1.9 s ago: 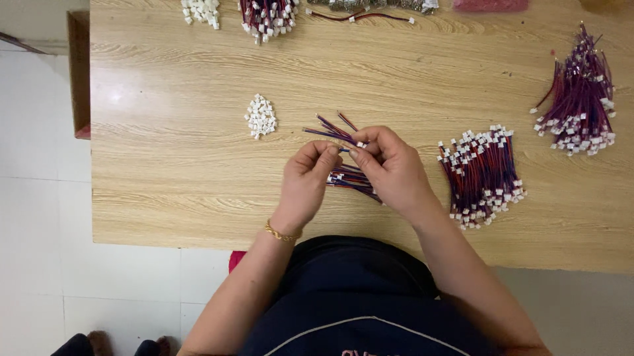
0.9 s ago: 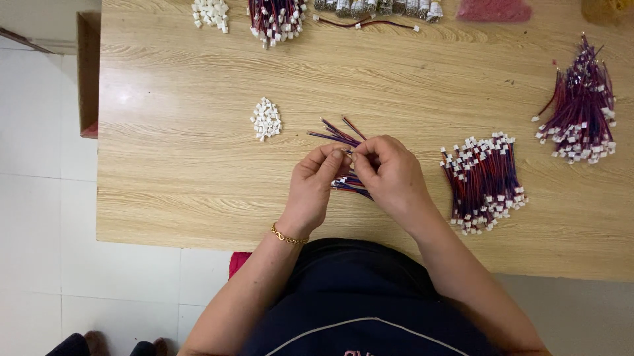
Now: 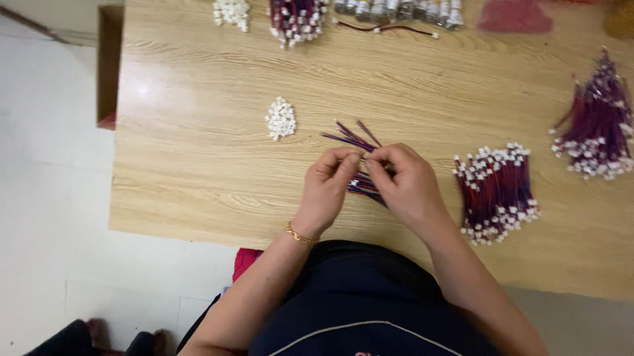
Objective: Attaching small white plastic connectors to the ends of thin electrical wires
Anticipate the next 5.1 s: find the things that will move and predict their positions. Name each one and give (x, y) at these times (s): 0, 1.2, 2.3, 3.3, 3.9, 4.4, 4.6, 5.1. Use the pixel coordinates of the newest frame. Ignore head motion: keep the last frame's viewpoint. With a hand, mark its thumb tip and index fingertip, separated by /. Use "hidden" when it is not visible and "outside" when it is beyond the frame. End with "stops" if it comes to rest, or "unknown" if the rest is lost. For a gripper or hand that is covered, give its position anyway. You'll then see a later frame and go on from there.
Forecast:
red and blue wire lead: (364, 158) (358, 170) (369, 171) stops
small white plastic connector: hidden (312, 149) (359, 167) (363, 169) (358, 163) stops
left hand: (355, 154)/(359, 152) (311, 148)/(308, 143) (349, 167)/(357, 159) (358, 168)/(362, 161) (351, 161)/(357, 157) stops
right hand: (369, 163)/(371, 159) (357, 175)/(359, 174) (370, 178)/(375, 181) (371, 180)/(377, 181) (368, 182)/(369, 173) (373, 175)/(380, 176) stops

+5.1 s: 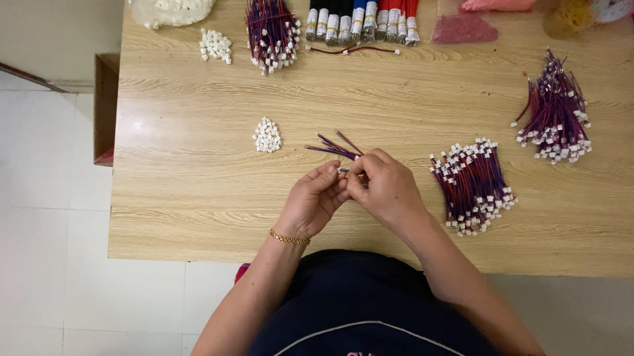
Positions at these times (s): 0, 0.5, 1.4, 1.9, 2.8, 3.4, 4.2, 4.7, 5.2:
red and blue wire lead: hidden hidden hidden (349, 152) (402, 196) (386, 184) (366, 184) (361, 182) (366, 180)
small white plastic connector: (340, 170) (341, 169) (320, 179) (320, 179) hidden hidden hidden hidden hidden
left hand: (333, 169)/(339, 164) (334, 167)/(340, 163) (324, 194)/(324, 190) (320, 196)/(317, 189) (400, 195)/(400, 192) (353, 193)/(356, 196) (352, 182)/(353, 182) (346, 181)/(350, 186) (355, 179)/(359, 178)
right hand: (350, 174)/(357, 174) (353, 172)/(358, 175) (378, 174)/(382, 164) (368, 164)/(369, 158) (409, 198)/(407, 195) (419, 185)/(413, 172) (379, 188)/(379, 186) (375, 184)/(366, 177) (375, 184)/(375, 182)

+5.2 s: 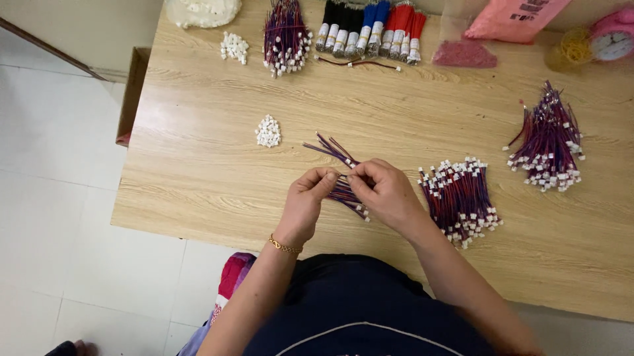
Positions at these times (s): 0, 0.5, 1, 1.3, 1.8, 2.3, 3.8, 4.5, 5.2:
left hand: (335, 174)/(339, 174) (331, 174)/(337, 176) (330, 176)/(336, 177) (328, 176)/(333, 178) (328, 176)/(331, 177) (281, 148)/(276, 141) (327, 173)/(331, 163) stops
right hand: (349, 179)/(351, 178) (347, 182)/(350, 184) (344, 181)/(347, 181) (341, 183)/(345, 182) (339, 183)/(342, 182) (345, 174)/(347, 176) (345, 173)/(349, 173) (346, 169)/(350, 171) (341, 168)/(347, 170)

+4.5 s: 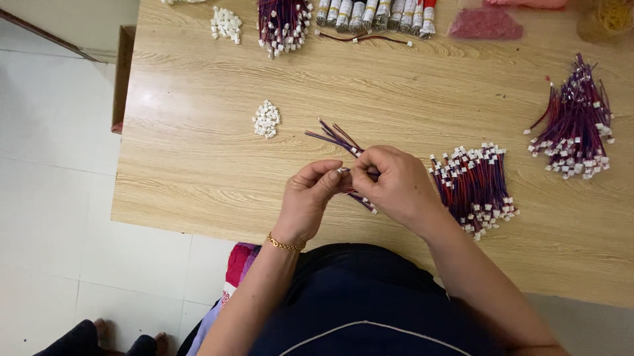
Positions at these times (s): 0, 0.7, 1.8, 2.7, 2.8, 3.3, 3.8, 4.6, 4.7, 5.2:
red and blue wire lead: (352, 170) (350, 168) (341, 160) (355, 176) (356, 176) (356, 176) hidden hidden hidden hidden
red and blue wire lead: hidden hidden hidden (343, 138) (343, 138) (347, 141) (353, 155) (356, 160) (356, 157) (341, 163)
small white plastic connector: (341, 170) (340, 168) (331, 160) (333, 173) (330, 176) (325, 170) hidden hidden hidden hidden
left hand: (335, 173)/(339, 163) (335, 169)/(338, 161) (326, 163)/(331, 155) (332, 175)/(332, 170) (327, 182)/(328, 178) (320, 179)/(321, 170) (354, 159)/(349, 137) (317, 167)/(321, 170) (319, 167)/(321, 170) (327, 159)/(334, 161)
right hand: (353, 170)/(358, 172) (348, 168)/(355, 170) (342, 166)/(348, 169) (364, 173)/(365, 160) (386, 162)/(387, 154) (370, 160)/(375, 154) (361, 162)/(360, 158) (388, 158)/(389, 144) (385, 157)/(385, 142) (347, 168)/(351, 168)

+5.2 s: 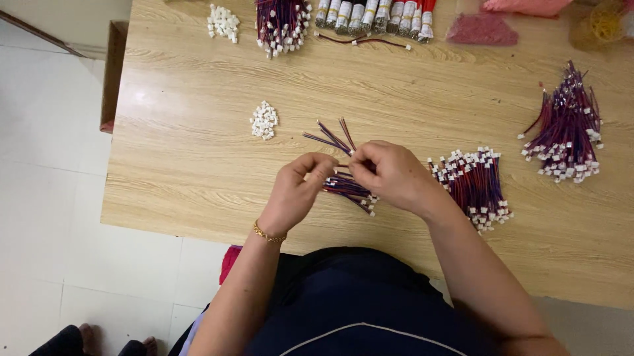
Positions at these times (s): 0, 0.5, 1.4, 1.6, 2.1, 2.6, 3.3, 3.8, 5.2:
red and blue wire lead: (344, 166) (344, 163) (350, 154) (353, 150) (349, 154) (347, 175) (349, 175) (347, 177) (342, 170)
left hand: (329, 162)/(336, 164) (332, 161)/(336, 162) (278, 129)/(272, 126) (281, 125)/(274, 123) (306, 137)/(302, 134) (328, 174)/(336, 161) (332, 175)/(336, 164) (333, 177)/(337, 168) (329, 174)/(333, 163)
right hand: (350, 172)/(354, 172) (353, 167)/(354, 167) (351, 158)/(352, 158) (354, 157)/(355, 156) (348, 158)/(353, 159) (348, 177)/(354, 177) (352, 179)/(357, 179) (350, 178)/(357, 180) (347, 171)/(354, 176)

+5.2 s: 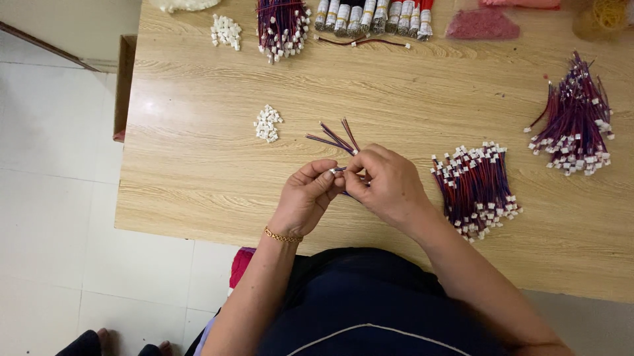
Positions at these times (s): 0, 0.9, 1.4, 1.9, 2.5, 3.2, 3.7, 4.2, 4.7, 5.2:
red and blue wire lead: (329, 142) (329, 142) (331, 144) (346, 158) (354, 165) (339, 175) (341, 170) (340, 169) (340, 171) (340, 163)
left hand: (330, 174)/(334, 164) (336, 182)/(340, 173) (317, 183)/(320, 173) (347, 161)/(343, 138) (320, 172)/(323, 173) (334, 173)/(336, 176) (336, 171)/(339, 169) (332, 171)/(336, 170) (331, 171)/(336, 172) (328, 163)/(331, 162)
right hand: (346, 170)/(354, 175) (345, 182)/(350, 180) (354, 160)/(357, 149) (360, 161)/(358, 152) (383, 170)/(385, 155) (345, 181)/(345, 179) (350, 174)/(349, 174) (346, 171)/(346, 175) (343, 175)/(347, 175) (346, 163)/(345, 154)

